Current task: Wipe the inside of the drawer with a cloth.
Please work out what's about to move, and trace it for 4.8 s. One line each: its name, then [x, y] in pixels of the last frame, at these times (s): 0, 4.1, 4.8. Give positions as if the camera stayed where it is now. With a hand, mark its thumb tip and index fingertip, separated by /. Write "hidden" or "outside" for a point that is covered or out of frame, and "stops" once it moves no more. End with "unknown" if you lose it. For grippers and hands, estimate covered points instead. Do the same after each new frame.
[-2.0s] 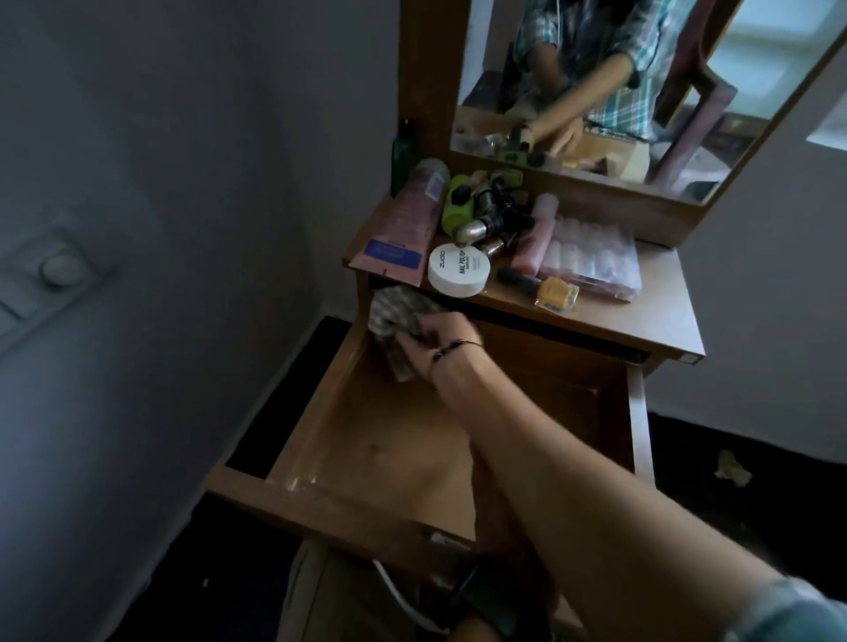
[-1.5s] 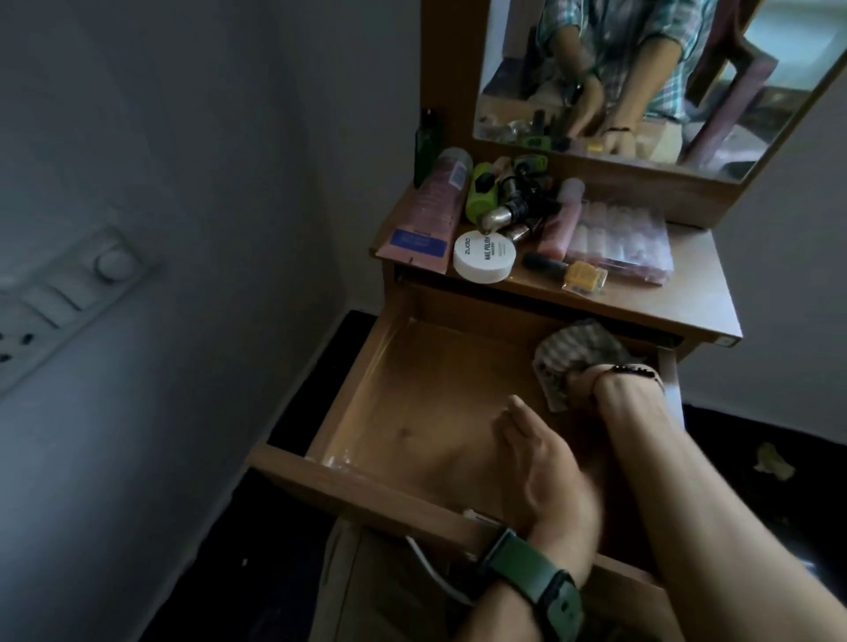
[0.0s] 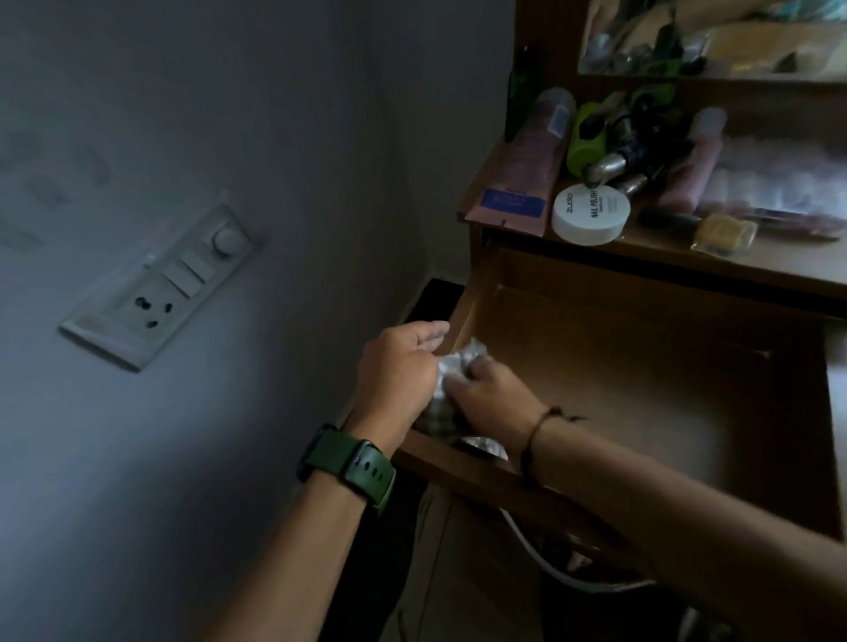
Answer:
checkered cloth: [450, 390] [533, 476] [795, 576]
left hand: [418, 364]/[447, 324] [421, 355]/[456, 323] [464, 358]/[464, 322]
right hand: [445, 367]/[439, 376] [509, 456]/[506, 437] [775, 550]/[742, 521]

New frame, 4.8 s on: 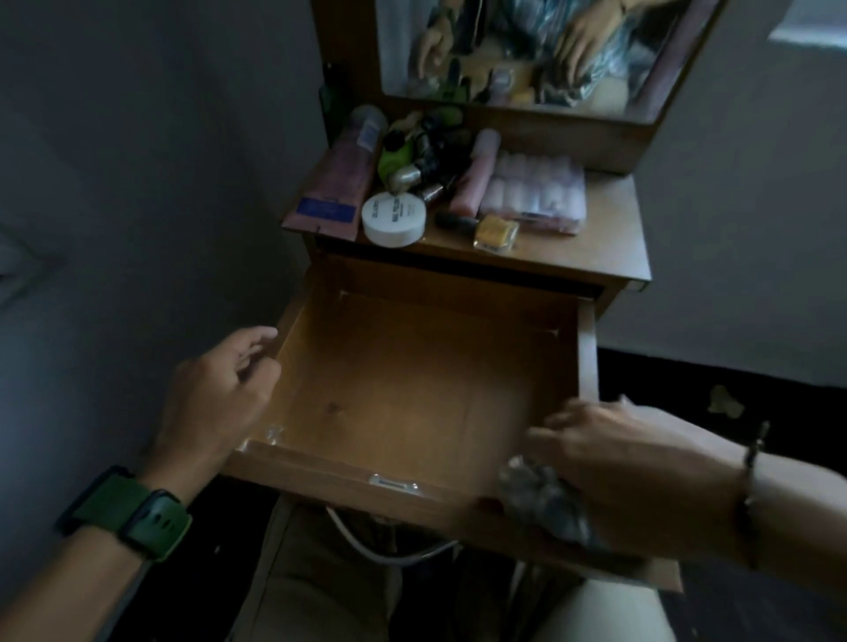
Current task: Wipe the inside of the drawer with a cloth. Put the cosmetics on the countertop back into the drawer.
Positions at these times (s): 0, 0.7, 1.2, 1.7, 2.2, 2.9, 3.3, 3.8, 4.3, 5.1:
checkered cloth: [543, 500] [507, 301] [308, 290] [310, 424] [503, 446] [676, 242] [615, 225] [622, 222] [593, 236] [624, 216]
left hand: [275, 359]/[284, 325] [341, 393]/[355, 367] [277, 340]/[258, 281] [286, 318]/[307, 316] [393, 392]/[407, 402] [724, 240]/[724, 207] [644, 231]/[665, 232] [597, 267]/[626, 261] [549, 253]/[572, 244] [524, 231]/[550, 215]
right hand: [528, 483]/[513, 465] [520, 294]/[529, 282] [286, 289]/[292, 254] [279, 422]/[252, 393] [527, 445]/[481, 397] [723, 202]/[724, 190] [639, 152]/[634, 161] [591, 175]/[593, 171] [622, 169]/[625, 165] [532, 223]/[533, 160]

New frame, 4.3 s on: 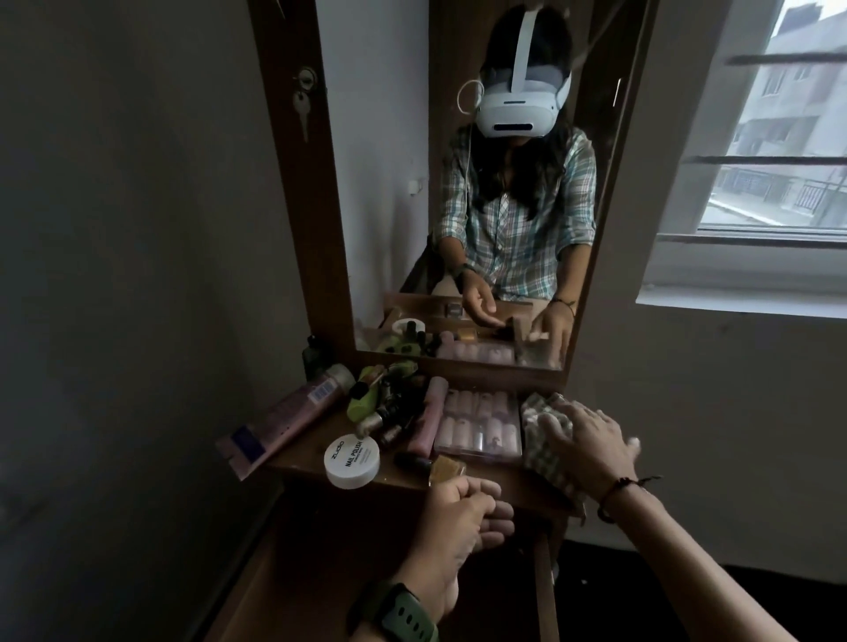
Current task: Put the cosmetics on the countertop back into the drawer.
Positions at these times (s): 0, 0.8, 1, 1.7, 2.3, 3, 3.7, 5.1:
checkered cloth: [545, 443] [564, 437] stops
clear plastic case with pink contents: [479, 424] [479, 424] [479, 424] [463, 416] [464, 407] [409, 577] [455, 593] [487, 586]
left hand: [487, 501]/[505, 492] [465, 480]/[482, 470] [458, 485]/[475, 477] [450, 486]/[466, 478] [444, 409]/[471, 421] [359, 591]/[370, 551] [418, 609]/[432, 594] [202, 452]/[191, 435]
right hand: [542, 413]/[547, 404] [477, 460]/[473, 403] [473, 461]/[464, 408] [474, 436]/[465, 409] [484, 410]/[485, 411] outside/[464, 589] [482, 638]/[473, 606] [269, 580]/[268, 589]

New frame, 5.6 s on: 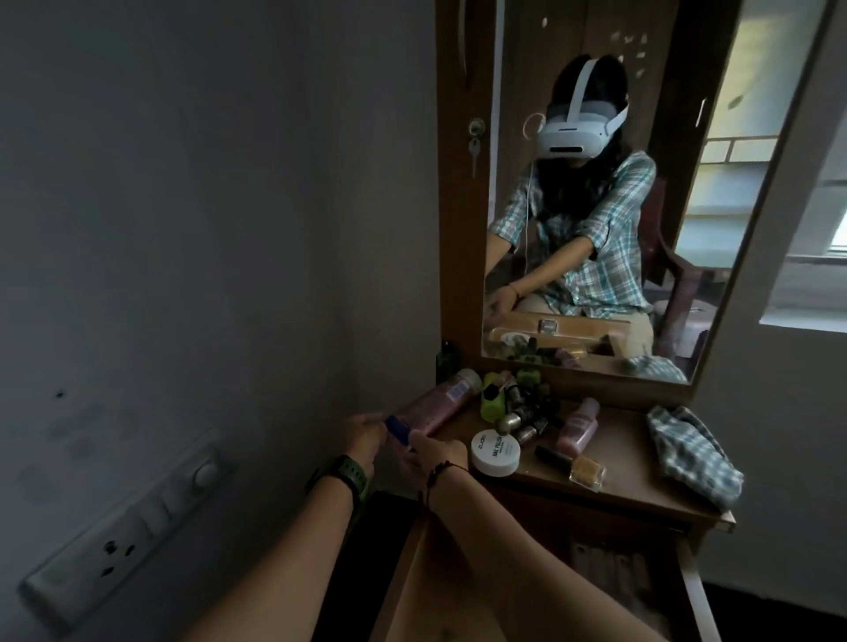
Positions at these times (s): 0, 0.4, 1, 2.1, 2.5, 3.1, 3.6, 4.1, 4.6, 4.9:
pink tube with blue label: [431, 408] [431, 408] [430, 420] [428, 427] [433, 434] [435, 435] [421, 450] [430, 449] [470, 574] [501, 614]
left hand: [382, 435]/[382, 420] [384, 432]/[378, 413] [382, 444]/[388, 425] [406, 399]/[408, 398] [431, 363]/[440, 372] [429, 368]/[439, 380] [425, 375]/[442, 407] [424, 403]/[430, 404] [465, 559]/[443, 503] [487, 599]/[477, 556]
right hand: [405, 438]/[410, 445] [400, 441]/[400, 445] [402, 466]/[403, 469] [406, 484]/[407, 479] [425, 504]/[419, 497] [429, 503]/[421, 496] [417, 516]/[411, 512] [433, 519]/[425, 513] [476, 637]/[470, 621] outside/[522, 630]

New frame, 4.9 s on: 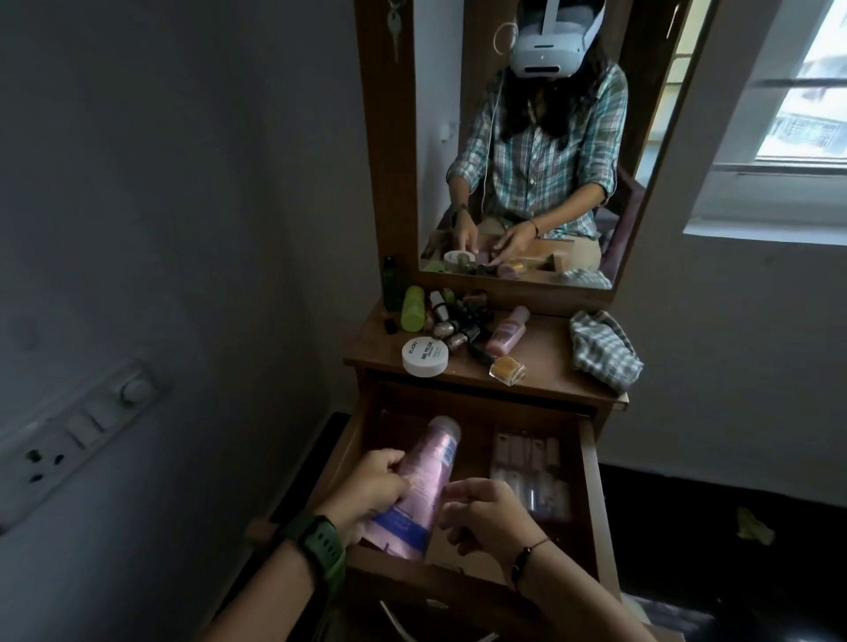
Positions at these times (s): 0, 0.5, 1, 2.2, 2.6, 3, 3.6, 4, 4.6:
pink tube with blue label: [418, 487] [444, 488] [418, 477] [374, 428] [381, 473] stops
round white jar: [425, 356] [425, 356] [425, 356] [425, 356] [425, 356] [432, 351] [426, 361] [464, 444] [511, 540]
left hand: [411, 479]/[406, 447] [432, 483]/[423, 448] [407, 466]/[401, 437] [396, 454]/[364, 425] [433, 375]/[396, 334] [460, 359]/[416, 344] [450, 369]/[408, 346] [482, 452]/[454, 403] [495, 556]/[484, 520]
right hand: [438, 512]/[436, 497] [455, 499]/[459, 473] [425, 496]/[429, 471] [394, 449]/[374, 460] [435, 429]/[428, 416] [454, 438]/[443, 430] [455, 435]/[446, 427] [482, 449]/[476, 437] [532, 535]/[530, 527]

